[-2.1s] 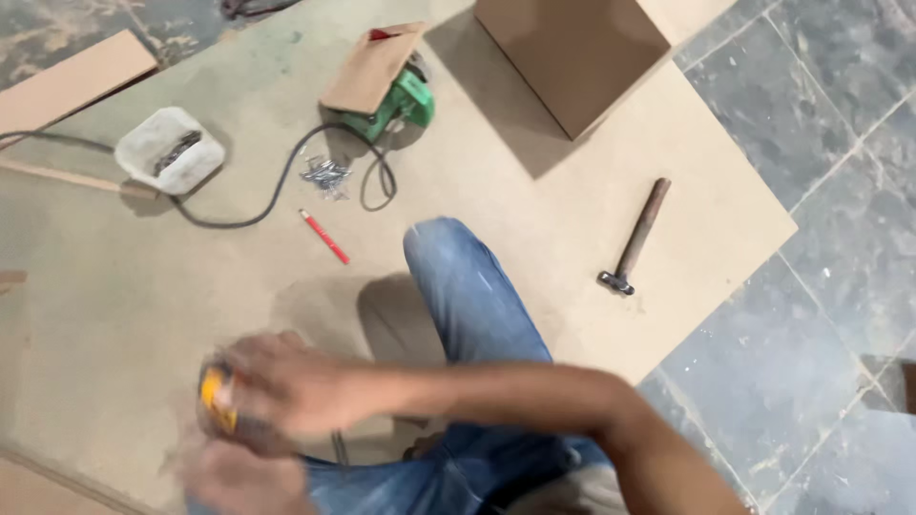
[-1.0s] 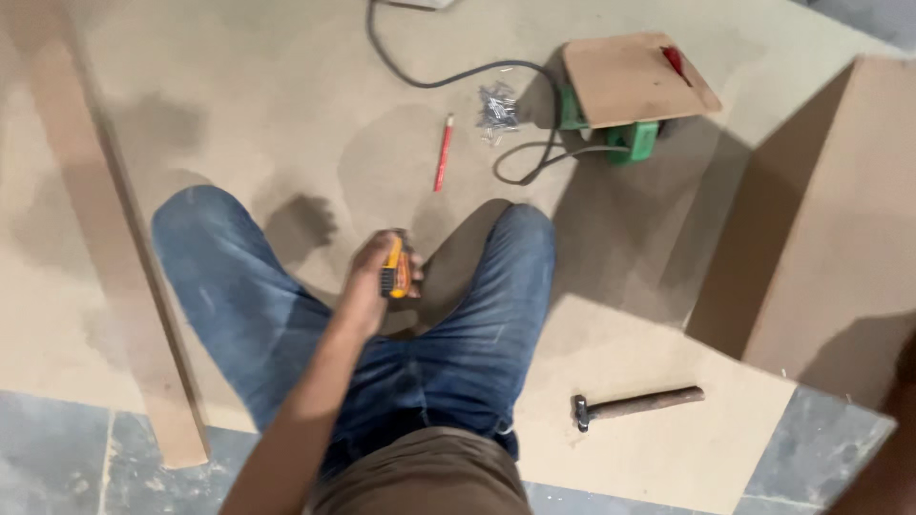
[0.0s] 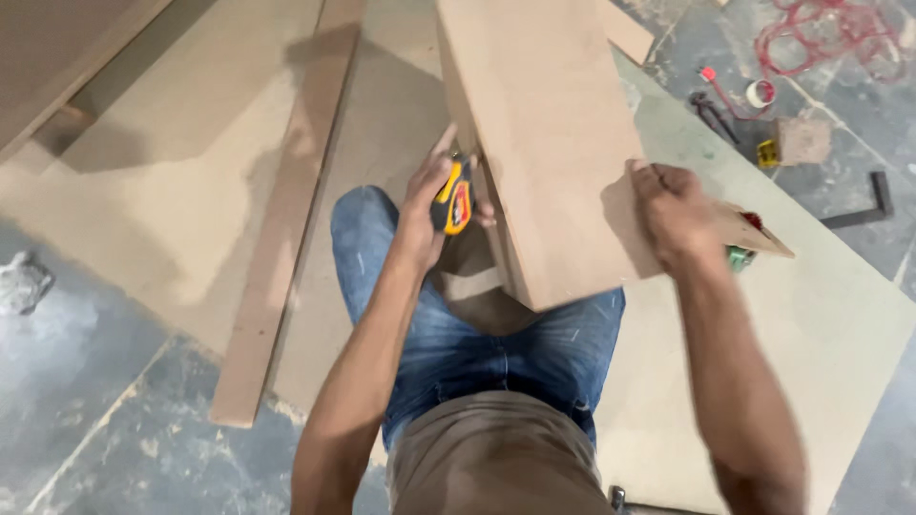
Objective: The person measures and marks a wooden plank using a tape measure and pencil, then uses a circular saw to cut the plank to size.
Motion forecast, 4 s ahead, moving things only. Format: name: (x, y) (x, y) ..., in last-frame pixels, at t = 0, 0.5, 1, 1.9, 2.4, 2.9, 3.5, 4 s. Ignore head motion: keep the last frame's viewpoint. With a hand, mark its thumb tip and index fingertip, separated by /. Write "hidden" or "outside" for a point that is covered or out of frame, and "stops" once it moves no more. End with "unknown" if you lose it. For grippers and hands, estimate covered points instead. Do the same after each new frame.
yellow and black tape measure: (454, 197) (454, 157) (457, 225) (568, 250) (612, 236) (614, 230) (602, 235) (600, 238)
wooden drawer box: (541, 143) (496, 167) (493, 200) stops
red pencil: (566, 220) (566, 220) (561, 209) (570, 244) (596, 230) (597, 225) stops
left hand: (444, 157)/(450, 125) (419, 144)/(435, 142) (409, 238)/(410, 227) (453, 251)/(459, 256) (451, 257)/(435, 278) stops
right hand: (632, 165)/(619, 187) (543, 192)/(536, 209) (552, 225)/(558, 215) (551, 267)/(570, 238) (594, 236)/(605, 229) (599, 231)/(604, 227) (590, 230)/(594, 231) (588, 235)/(598, 250)

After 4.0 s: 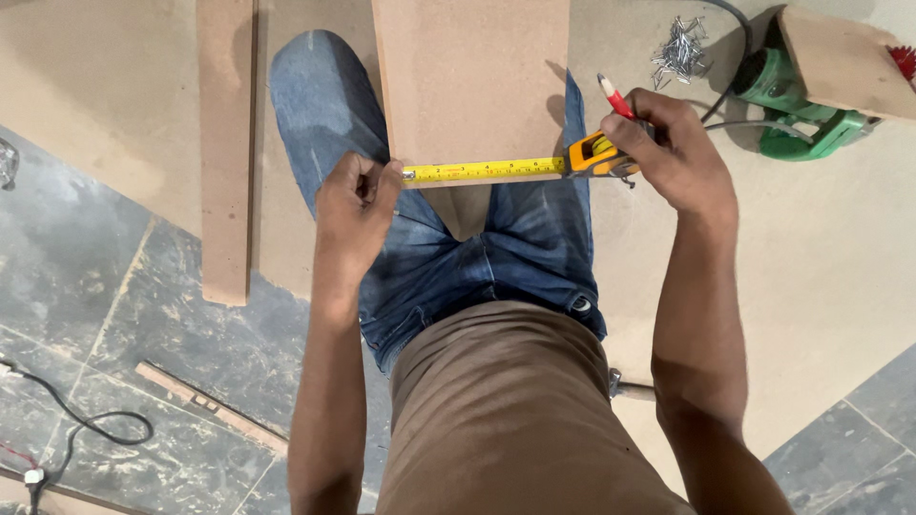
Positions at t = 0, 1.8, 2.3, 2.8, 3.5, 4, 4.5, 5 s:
yellow and black tape measure: (597, 154) (166, 14) (174, 17) (170, 15) (175, 23) stops
wooden drawer box: (472, 79) outside outside outside outside outside outside outside
red pencil: (617, 100) outside outside outside outside outside outside outside
left hand: (395, 163)/(382, 189) outside outside outside outside outside outside outside
right hand: (607, 122)/(622, 144) outside outside outside outside outside outside outside

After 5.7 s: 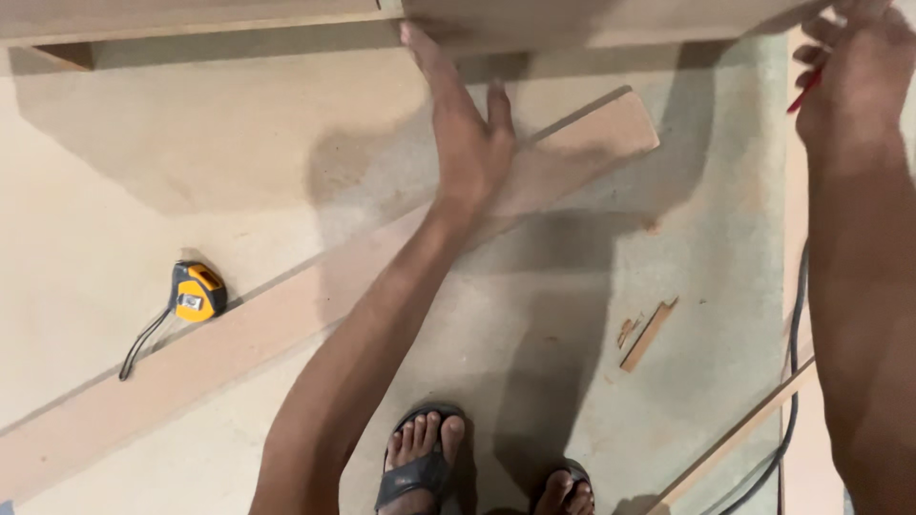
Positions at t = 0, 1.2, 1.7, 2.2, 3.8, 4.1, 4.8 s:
wooden drawer box: (601, 21) outside hidden hidden (534, 14) (523, 9) (613, 14)
red pencil: (804, 92) hidden hidden (773, 67) (817, 28) (778, 13) outside
left hand: (489, 87)/(409, 35) (419, 26)/outside (438, 25)/(415, 15) (427, 23)/(415, 16) (438, 25)/outside (434, 29)/outside (307, 351)/(287, 312)

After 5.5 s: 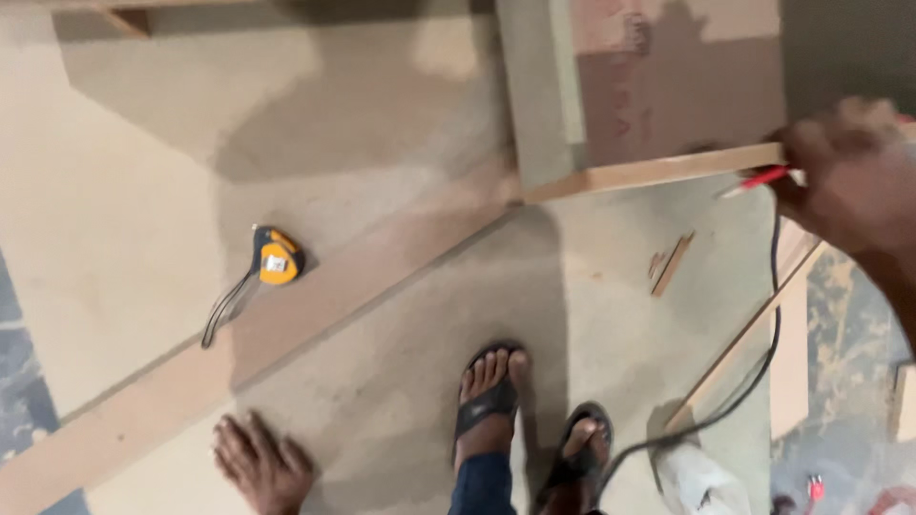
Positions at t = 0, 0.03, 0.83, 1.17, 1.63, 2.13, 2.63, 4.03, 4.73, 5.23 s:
yellow and black tape measure: (278, 256) (278, 256) (278, 256) (278, 256) (278, 256) (258, 225) outside outside outside outside
wooden drawer box: (687, 86) (685, 90) (623, 387) outside (586, 483) (566, 460) outside stops
red pencil: (759, 180) (769, 183) (762, 475) outside outside outside outside outside outside outside
left hand: (281, 432)/(244, 408) (279, 432)/(241, 409) (284, 444)/(272, 403) (282, 438)/(272, 400) (265, 355)/(244, 326) (298, 241)/(224, 213) outside outside outside outside

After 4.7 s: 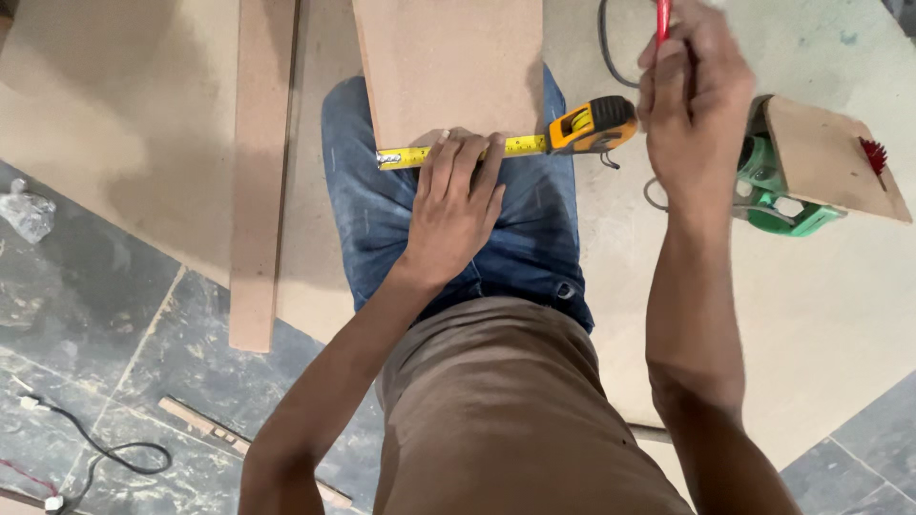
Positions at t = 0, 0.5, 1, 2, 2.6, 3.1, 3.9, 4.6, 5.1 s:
yellow and black tape measure: (593, 126) (611, 127) (655, 112) (653, 109) (650, 106) (650, 106) (637, 91) stops
red pencil: (663, 20) (554, 145) (606, 97) (595, 82) (592, 89) (600, 96) (607, 108) stops
left hand: (501, 191)/(498, 139) (484, 185)/(495, 148) (484, 178)/(500, 140) (483, 177)/(500, 140) (482, 178)/(500, 141) (479, 175)/(498, 140) (487, 177)/(497, 137) stops
right hand: (675, 58)/(656, 18) (507, 112)/(496, 100) (543, 122)/(536, 122) (540, 119)/(535, 130) (539, 121)/(534, 129) (539, 121)/(529, 125) stops

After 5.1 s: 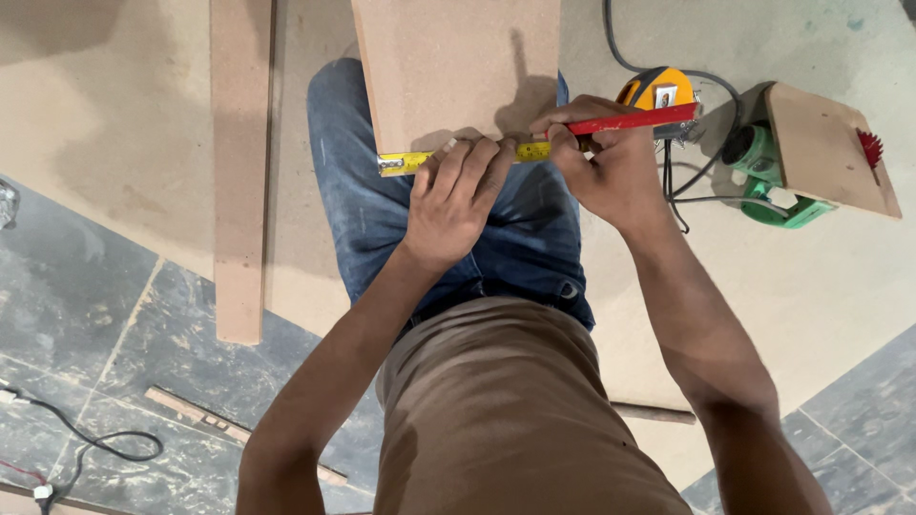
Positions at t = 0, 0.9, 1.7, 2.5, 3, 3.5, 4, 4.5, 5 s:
yellow and black tape measure: (658, 100) (658, 101) (625, 139) outside outside outside outside outside outside
red pencil: (624, 122) (624, 120) (634, 133) outside outside outside outside outside outside
left hand: (495, 180)/(506, 142) (496, 180)/(505, 143) (495, 176)/(510, 142) (508, 63)/outside outside outside outside outside outside
right hand: (557, 130)/(541, 128) (556, 130)/(539, 130) (593, 123)/(624, 106) outside outside outside outside outside outside

